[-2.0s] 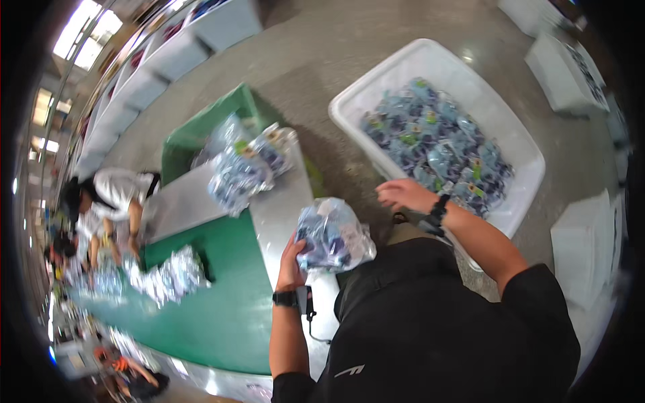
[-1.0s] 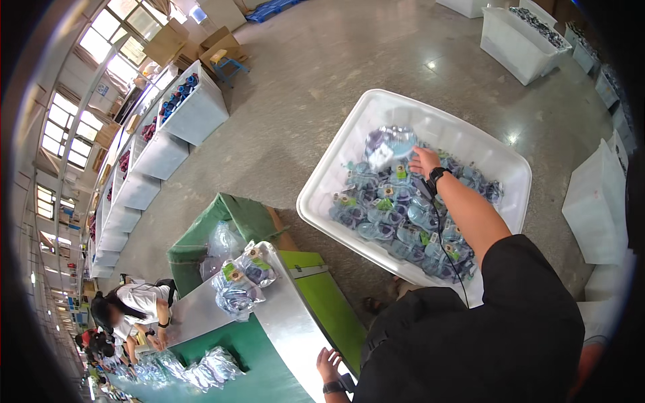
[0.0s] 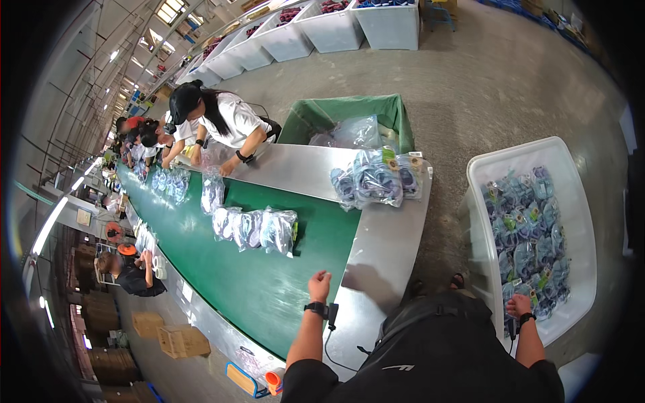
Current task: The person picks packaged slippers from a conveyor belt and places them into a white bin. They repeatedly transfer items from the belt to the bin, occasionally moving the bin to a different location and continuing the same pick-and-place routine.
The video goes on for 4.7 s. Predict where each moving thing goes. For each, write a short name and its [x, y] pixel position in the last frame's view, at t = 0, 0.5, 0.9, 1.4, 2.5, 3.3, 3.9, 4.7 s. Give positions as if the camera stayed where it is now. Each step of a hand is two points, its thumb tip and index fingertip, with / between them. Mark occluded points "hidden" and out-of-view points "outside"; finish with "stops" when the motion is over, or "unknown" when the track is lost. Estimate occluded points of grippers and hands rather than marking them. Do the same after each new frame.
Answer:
bagged pair of blue-purple slippers: [279, 232] [281, 229] [290, 228] [319, 237] [470, 292] [546, 197] hidden hidden
left hand: [329, 274]/[326, 271] [282, 235]/[279, 234] [320, 241]/[305, 236] [316, 251]/[328, 247] [405, 254]/[428, 265] [362, 300]/[372, 299] [355, 311]/[360, 310] [296, 253]/[289, 254]
right hand: [514, 296]/[512, 298] [511, 306]/[511, 303] [504, 311]/[506, 307] [502, 310]/[503, 306] [470, 254]/[459, 254] [549, 213]/[545, 217] [522, 268]/[522, 275] [520, 284]/[518, 287]

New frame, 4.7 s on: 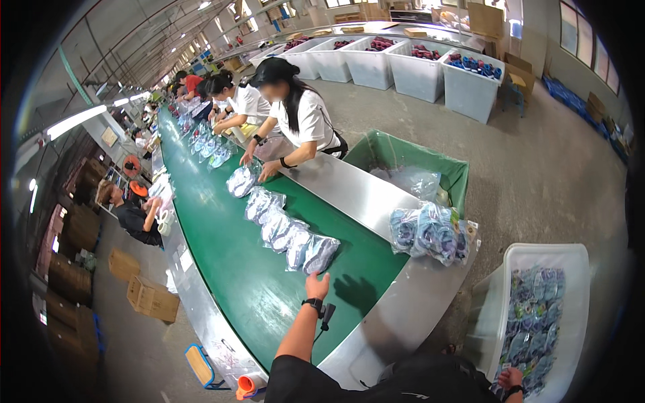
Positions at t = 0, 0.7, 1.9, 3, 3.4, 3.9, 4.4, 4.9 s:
bagged pair of blue-purple slippers: [312, 253] [334, 271] [437, 331] [520, 335] [532, 287] stops
bagged pair of blue-purple slippers: [282, 232] [282, 232] [282, 232] [282, 232] [282, 232] [282, 232] [282, 232] [309, 250]
left hand: [327, 275]/[318, 273] [365, 282]/[347, 279] [425, 308]/[438, 316] [404, 339]/[404, 344] [379, 352]/[376, 354] [367, 344]/[367, 344] [342, 295]/[339, 295] [318, 262]/[301, 255]
right hand: [511, 366]/[508, 369] [507, 369]/[505, 370] [512, 328]/[499, 324] [541, 340]/[537, 343] [534, 312]/[530, 317] [517, 358]/[514, 362] [514, 363]/[511, 364] [520, 355]/[517, 357]

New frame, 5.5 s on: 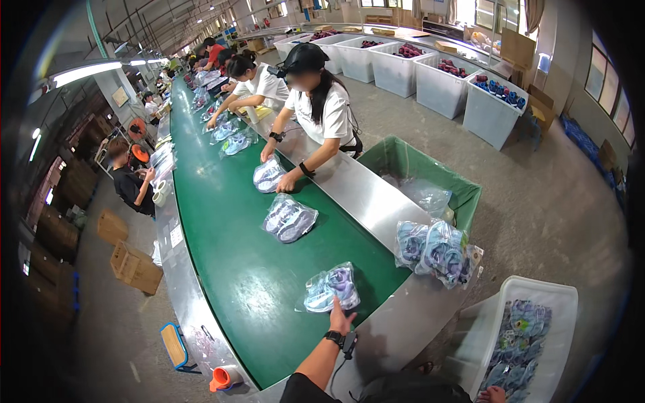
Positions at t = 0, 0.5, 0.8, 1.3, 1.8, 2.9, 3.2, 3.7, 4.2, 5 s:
bagged pair of blue-purple slippers: [331, 288] [323, 282] [339, 286] [427, 329] [471, 367] [501, 320] [501, 320] [501, 320] [501, 320] [500, 313]
left hand: [335, 297]/[341, 297] [324, 286]/[324, 283] [315, 292]/[328, 287] [419, 314]/[438, 322] [487, 345]/[490, 357] [354, 361]/[352, 360] [350, 356]/[352, 357] [349, 339]/[348, 339] [349, 359]/[344, 356] [373, 362]/[366, 362]
right hand: [488, 388]/[485, 389] [489, 384]/[487, 384] [485, 389]/[484, 392] [499, 357]/[493, 354] [512, 369]/[508, 368] [499, 359]/[496, 360] [493, 378]/[490, 379] [494, 371]/[491, 374] [501, 348]/[499, 351] [489, 319]/[492, 319]

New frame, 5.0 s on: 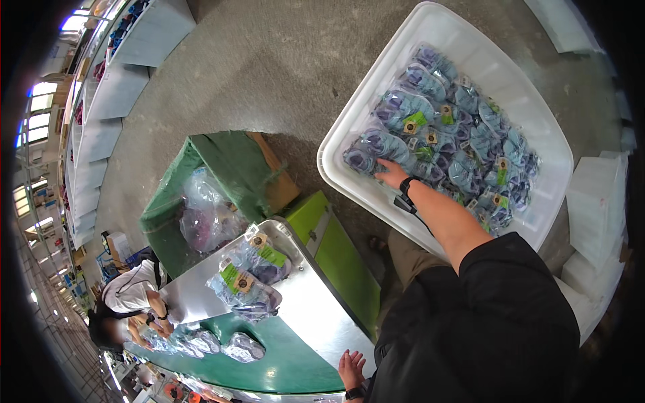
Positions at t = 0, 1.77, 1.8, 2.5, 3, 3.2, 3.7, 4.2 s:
bagged pair of blue-purple slippers: [243, 348] [282, 335] [281, 336] [286, 343] [382, 338] [410, 308] [483, 196] [474, 181]
left hand: [345, 356]/[347, 351] [291, 341]/[293, 327] [289, 344]/[291, 329] [280, 365]/[282, 354] [338, 342]/[361, 334] [368, 317]/[388, 308] [346, 324]/[350, 320] [349, 340]/[350, 333]
right hand: [375, 175]/[380, 159] [473, 257]/[472, 250] [473, 256]/[472, 249] [453, 266]/[450, 259] [410, 326]/[394, 313] [444, 296]/[431, 283] [505, 188]/[502, 184] [498, 167]/[496, 173]

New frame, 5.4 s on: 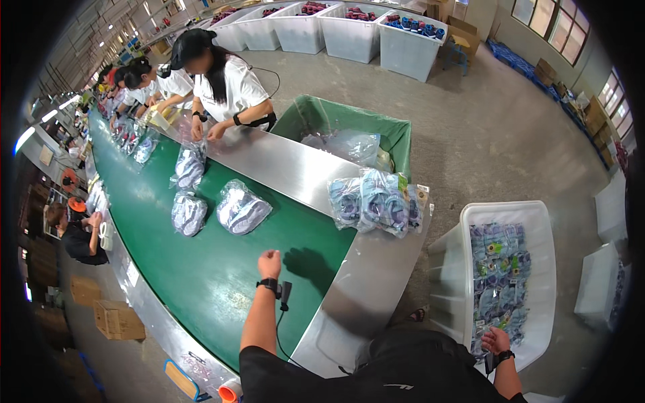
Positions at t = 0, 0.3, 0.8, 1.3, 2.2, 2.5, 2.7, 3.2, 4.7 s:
bagged pair of blue-purple slippers: [242, 208] [244, 207] [258, 228] [270, 239] [469, 315] [480, 321] [492, 319] [524, 279] hidden
left hand: [277, 251]/[273, 252] [259, 226]/[244, 219] [286, 243]/[270, 239] [257, 247]/[270, 243] [448, 283]/[455, 296] [458, 291]/[460, 307] [412, 293]/[414, 303] [331, 322]/[334, 324] [324, 318]/[332, 322]
right hand: [494, 328]/[492, 329] [498, 338]/[495, 340] [489, 337]/[486, 338] [485, 335]/[482, 336] [485, 307]/[468, 312] [491, 318]/[483, 318] [496, 322]/[491, 323] [514, 295]/[506, 297] [480, 301]/[477, 302]

